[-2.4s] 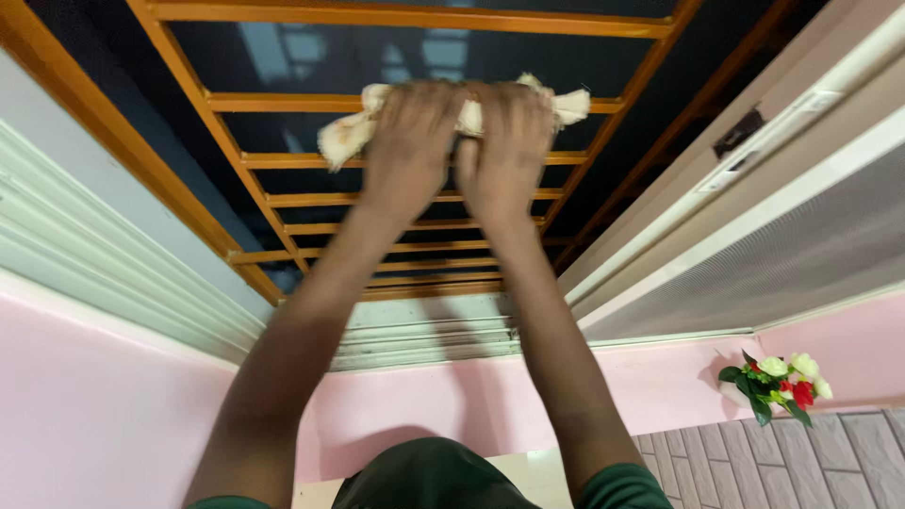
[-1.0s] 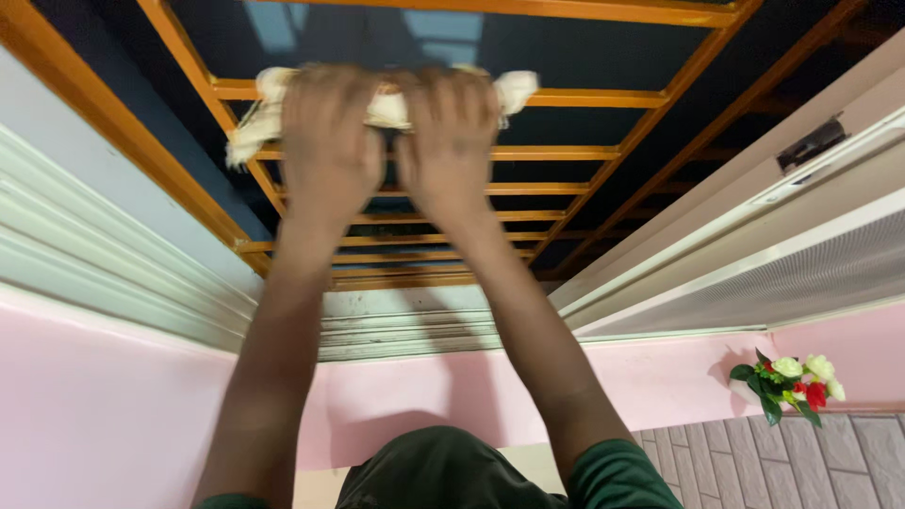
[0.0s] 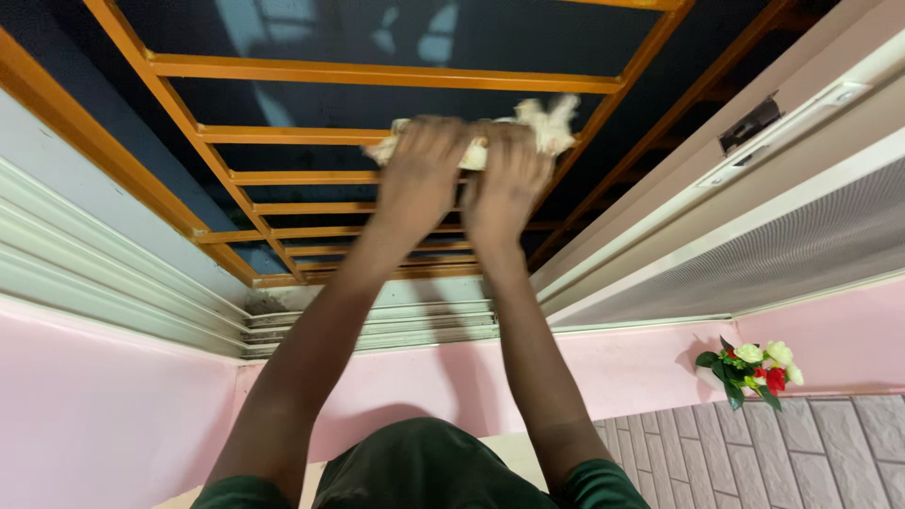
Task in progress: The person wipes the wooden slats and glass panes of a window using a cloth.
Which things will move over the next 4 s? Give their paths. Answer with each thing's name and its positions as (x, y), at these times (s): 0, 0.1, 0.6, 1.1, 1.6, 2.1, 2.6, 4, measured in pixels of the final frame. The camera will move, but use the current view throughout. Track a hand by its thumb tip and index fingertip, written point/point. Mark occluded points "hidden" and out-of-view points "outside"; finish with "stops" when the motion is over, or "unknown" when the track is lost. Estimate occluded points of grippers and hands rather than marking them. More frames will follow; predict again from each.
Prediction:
cream cloth with orange pattern: (477, 143) (408, 141) (352, 175) (471, 163) (304, 179) (467, 198) (303, 186) (387, 224)
left hand: (447, 156)/(466, 126) (385, 159)/(402, 125) (354, 206)/(344, 185) (453, 181)/(467, 157) (315, 223)/(312, 196) (484, 208)/(494, 180) (311, 231)/(298, 203) (403, 251)/(394, 226)
right hand: (495, 172)/(498, 122) (437, 166)/(428, 115) (390, 228)/(363, 191) (489, 200)/(490, 151) (355, 228)/(322, 193) (483, 222)/(500, 185) (335, 236)/(315, 201) (418, 256)/(399, 226)

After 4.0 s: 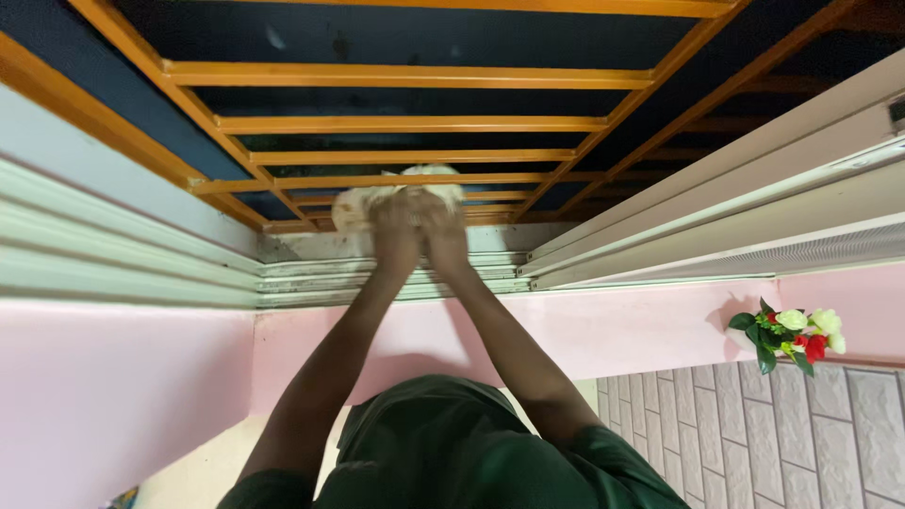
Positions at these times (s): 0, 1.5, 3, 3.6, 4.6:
cream cloth with orange pattern: (403, 195) (470, 205) (380, 214) (414, 200) (349, 181)
left hand: (419, 224)/(410, 197) (470, 226)/(482, 194) (364, 227)/(380, 196) (443, 217)/(438, 182) (339, 216)/(332, 186)
right hand: (434, 230)/(416, 199) (482, 235)/(491, 197) (409, 237)/(393, 194) (454, 222)/(446, 183) (367, 211)/(335, 195)

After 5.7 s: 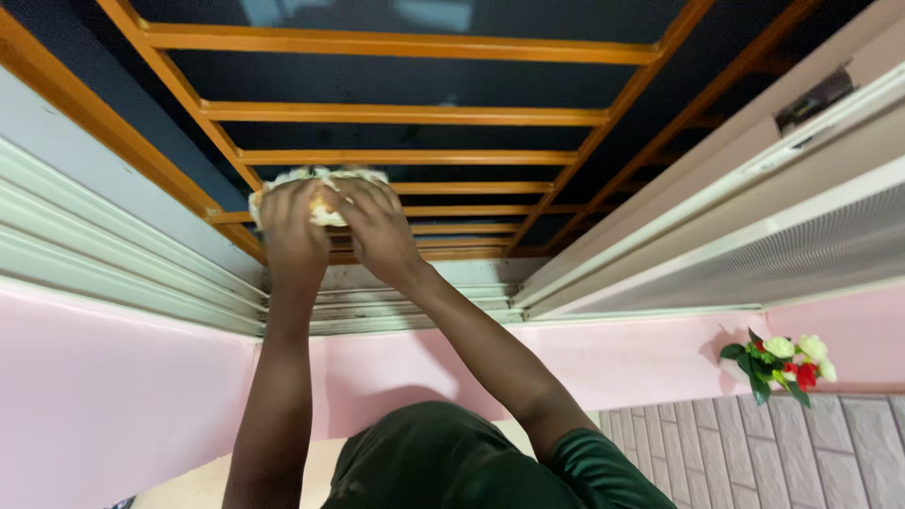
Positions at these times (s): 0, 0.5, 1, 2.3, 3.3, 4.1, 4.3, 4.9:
cream cloth with orange pattern: (322, 199) (469, 178) (447, 178) (502, 146) (551, 127) (277, 120) (184, 107) (288, 241)
left hand: (312, 215)/(321, 181) (470, 195)/(478, 154) (424, 185)/(448, 153) (478, 150)/(509, 113) (550, 136)/(560, 86) (261, 160)/(271, 102) (172, 156)/(129, 75) (288, 251)/(269, 213)
right hand: (366, 219)/(327, 186) (519, 204)/(500, 160) (478, 204)/(467, 159) (540, 175)/(533, 117) (585, 155)/(578, 96) (345, 150)/(284, 98) (269, 146)/(193, 104) (308, 269)/(280, 239)

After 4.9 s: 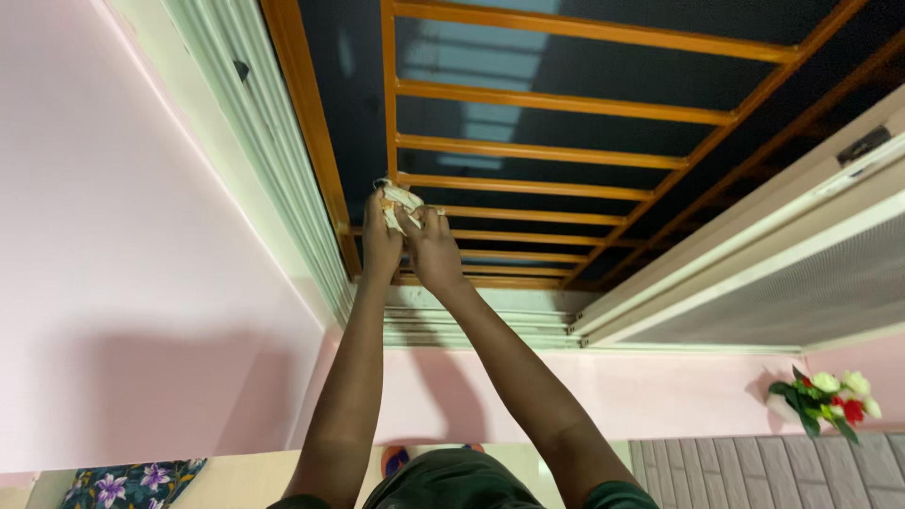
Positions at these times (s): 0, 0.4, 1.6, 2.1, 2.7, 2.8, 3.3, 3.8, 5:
cream cloth with orange pattern: (400, 208) (414, 129) (592, 170) (660, 156) (631, 171) (616, 167) (501, 169) (474, 274) (516, 290)
left hand: (394, 220)/(384, 184) (408, 156)/(389, 110) (583, 184)/(596, 154) (658, 176)/(684, 158) (621, 211)/(653, 188) (594, 192)/(622, 166) (481, 194)/(501, 163) (442, 246)/(449, 246) (506, 278)/(510, 265)
right hand: (417, 232)/(399, 203) (435, 184)/(416, 148) (610, 208)/(609, 170) (670, 185)/(692, 158) (654, 214)/(660, 183) (622, 197)/(637, 161) (524, 194)/(523, 158) (503, 275)/(517, 235) (556, 272)/(553, 254)

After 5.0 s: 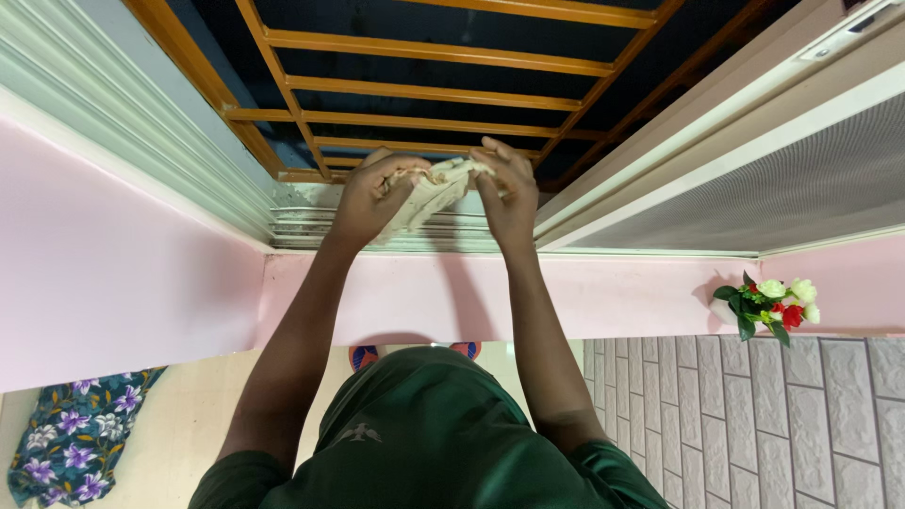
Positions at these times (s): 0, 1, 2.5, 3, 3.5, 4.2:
cream cloth with orange pattern: (430, 192) (429, 217) (409, 206) (430, 179) (482, 187) (435, 168)
left hand: (414, 177)/(421, 163) (430, 179)/(428, 179) (412, 143)/(416, 134) (356, 152)/(363, 156) (402, 177)/(403, 168) (314, 122)/(316, 126)
right hand: (475, 172)/(473, 151) (441, 205)/(446, 174) (450, 220)/(469, 159) (506, 141)/(499, 132) (542, 152)/(512, 120) (546, 145)/(553, 134)

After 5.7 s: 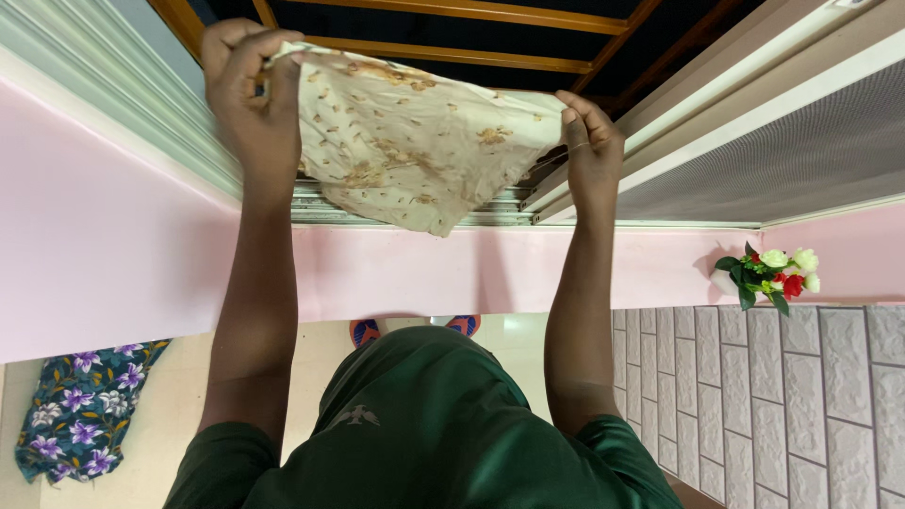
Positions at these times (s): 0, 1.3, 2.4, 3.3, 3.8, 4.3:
cream cloth with orange pattern: (417, 134) (445, 172) (474, 158) (489, 148) (506, 155) (426, 183)
left hand: (300, 53)/(297, 45) (468, 127)/(473, 106) (359, 128)/(359, 128) (441, 225)/(442, 209) (424, 173)/(425, 165) (422, 150)/(427, 158)
right hand: (566, 108)/(562, 93) (459, 149)/(471, 86) (596, 106)/(572, 102) (548, 86)/(537, 65) (585, 81)/(584, 64) (436, 197)/(440, 198)

